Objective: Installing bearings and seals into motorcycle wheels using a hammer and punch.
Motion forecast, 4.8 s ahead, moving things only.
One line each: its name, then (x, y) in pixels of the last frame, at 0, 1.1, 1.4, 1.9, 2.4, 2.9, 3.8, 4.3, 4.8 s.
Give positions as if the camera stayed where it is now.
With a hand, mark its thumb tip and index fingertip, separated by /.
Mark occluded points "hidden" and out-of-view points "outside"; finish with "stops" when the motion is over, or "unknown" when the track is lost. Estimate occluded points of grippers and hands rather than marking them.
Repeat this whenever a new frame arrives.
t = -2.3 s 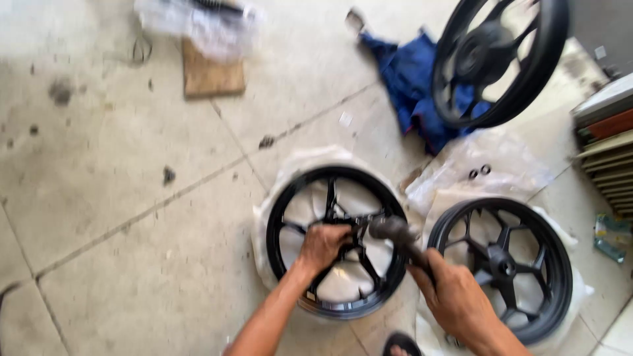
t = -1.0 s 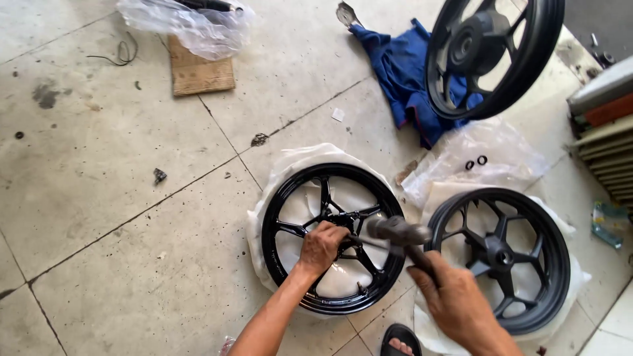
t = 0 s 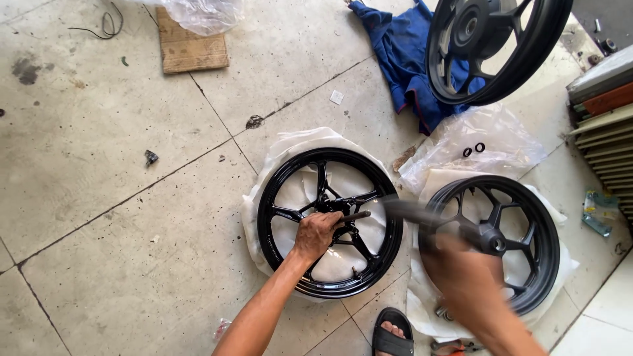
ball-peen hammer: (435, 223) (395, 342) (395, 342) (395, 342) (395, 342) (399, 331) (365, 258) (349, 248) (357, 242)
long steel punch rod: (350, 218) (263, 284) stops
black rubber seal ring: (467, 152) (467, 152) (474, 176) (375, 226) (334, 232) stops
right hand: (454, 265)/(456, 269) (455, 238)/(461, 228) (464, 185)/(476, 176) (373, 235)/(375, 222) (343, 250)/(343, 236) (394, 340)/(403, 327) (362, 264)/(362, 257) (351, 258)/(352, 248) (355, 255)/(356, 244)

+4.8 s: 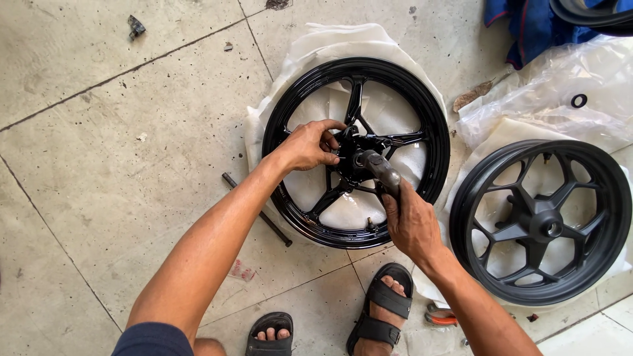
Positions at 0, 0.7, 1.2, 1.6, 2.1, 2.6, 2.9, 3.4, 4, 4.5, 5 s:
glossy black motorcycle wheel: (355, 153) (355, 153) (357, 161) (348, 150) (462, 149) (482, 217) (394, 179) (346, 153) (351, 165) stops
ball-peen hammer: (389, 179) (388, 174) (462, 246) (431, 326) (414, 320) (435, 340) outside outside outside stops
metal spacer sleeve: (455, 282) (455, 282) (455, 282) (455, 282) (455, 282) (455, 282) (455, 282) (455, 282) (455, 282) (436, 279) (409, 264)
left hand: (336, 164)/(344, 131) (335, 163)/(341, 135) (339, 248)/(348, 220) (330, 229)/(330, 216) (408, 186)/(434, 136) (438, 221)/(418, 144) (309, 169)/(309, 168) (259, 145)/(277, 148) (297, 162)/(276, 142) (406, 287)/(412, 283) (404, 273)/(410, 263)
right hand: (382, 193)/(387, 180) (379, 185)/(384, 177) (423, 251)/(433, 232) (398, 315)/(410, 308) (383, 302)/(399, 295) (387, 300)/(405, 296) (396, 297)/(406, 289) (375, 255)/(380, 243) (421, 279)/(422, 270) (420, 274)/(437, 279) (385, 268)/(392, 256)

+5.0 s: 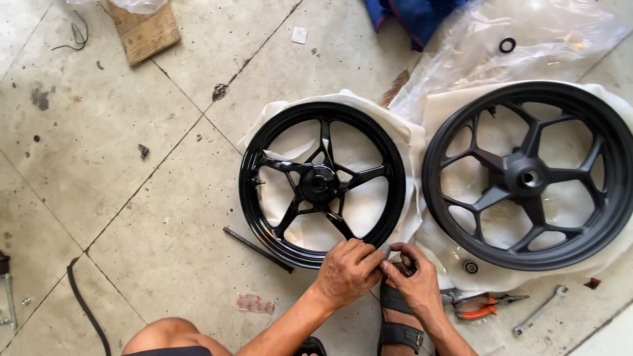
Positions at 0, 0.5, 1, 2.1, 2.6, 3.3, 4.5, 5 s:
metal spacer sleeve: (387, 253) (306, 190) (307, 184) (311, 184) (312, 182) (303, 172) hidden (315, 174)
left hand: (382, 262)/(383, 252) (307, 194)/(306, 183) (304, 190)/(305, 179) (308, 184)/(305, 187) (310, 183)/(304, 185) (302, 174)/(297, 175) (305, 177)/(305, 175) (311, 177)/(311, 170)
right hand: (381, 266)/(389, 253) (390, 270)/(399, 254) (399, 275)/(406, 260) (402, 279)/(409, 267) (400, 281)/(407, 268) (409, 281)/(415, 269) (410, 276)/(416, 264) (417, 282)/(425, 274)

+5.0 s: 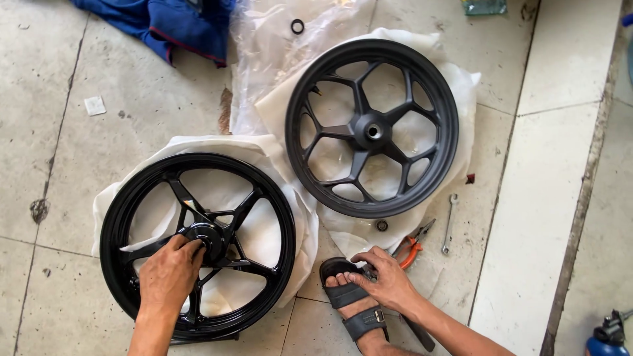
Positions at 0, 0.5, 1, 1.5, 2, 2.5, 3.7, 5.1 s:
metal spacer sleeve: (201, 244) (192, 243) (210, 258) (335, 272) (345, 260) (360, 226) (374, 188) (354, 253)
left hand: (199, 250)/(195, 242) (199, 247)/(188, 240) (197, 272)/(193, 253) (321, 276)/(322, 265) (322, 281)/(318, 275) (335, 286)/(328, 276) (312, 286)/(308, 281) (201, 296)/(210, 282)
right hand: (350, 276)/(354, 262) (364, 281)/(367, 267) (369, 287)/(370, 271) (338, 290)/(341, 264) (352, 272)/(352, 256) (365, 232)/(362, 219) (372, 192)/(377, 180) (361, 261)/(357, 248)

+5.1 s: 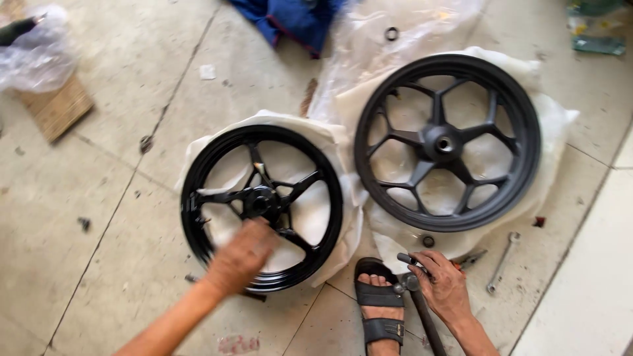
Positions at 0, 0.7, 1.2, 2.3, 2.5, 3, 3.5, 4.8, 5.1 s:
glossy black motorcycle wheel: (261, 206) (260, 217) (257, 211) (260, 211) (258, 210) (262, 205) (265, 209) (184, 247) (146, 243)
metal spacer sleeve: (408, 259) (338, 238) (269, 210) (264, 205) (265, 205) hidden hidden (354, 214) (353, 222)
left hand: (267, 244)/(277, 235) (190, 201)/(182, 200) (173, 227)/(177, 227) (206, 226)/(205, 222) (208, 226)/(201, 214) (217, 217)/(197, 207) (220, 217)/(202, 207) (174, 258)/(154, 231) (187, 299)/(149, 263)
right hand: (413, 269)/(413, 255) (349, 244)/(337, 232) (275, 212)/(266, 204) (269, 211)/(265, 207) (268, 212)/(266, 208) (273, 209)/(265, 203) (281, 207)/(269, 196) (363, 210)/(354, 219) (362, 217)/(351, 219)

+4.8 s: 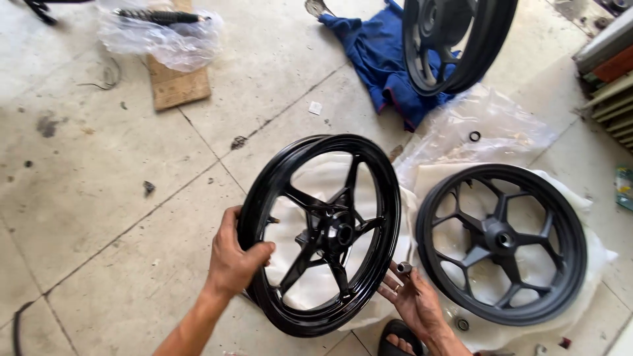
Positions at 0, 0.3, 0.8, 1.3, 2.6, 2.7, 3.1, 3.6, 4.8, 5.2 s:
glossy black motorcycle wheel: (322, 234) (324, 217) (335, 234) (323, 248) (259, 195) (259, 194) (262, 191) (262, 194) (330, 195) (377, 213)
metal spacer sleeve: (404, 269) (394, 278) (372, 287) (372, 286) (354, 285) (355, 285) (355, 286) (356, 287) (333, 252) (392, 262)
left hand: (268, 246)/(256, 216) (302, 281)/(284, 238) (326, 316)/(307, 230) (306, 290)/(292, 294) (138, 218)/(170, 208) (137, 219)/(168, 206) (135, 225)/(167, 212) (131, 225)/(164, 211) (236, 235)/(257, 231) (258, 235)/(283, 240)
right hand: (413, 268)/(403, 274) (406, 275)/(391, 274) (382, 283)/(370, 278) (382, 282)/(369, 277) (364, 283)/(356, 276) (364, 283)/(356, 276) (365, 283)/(356, 278) (365, 284)/(357, 279) (344, 258)/(336, 245) (403, 271)/(395, 255)

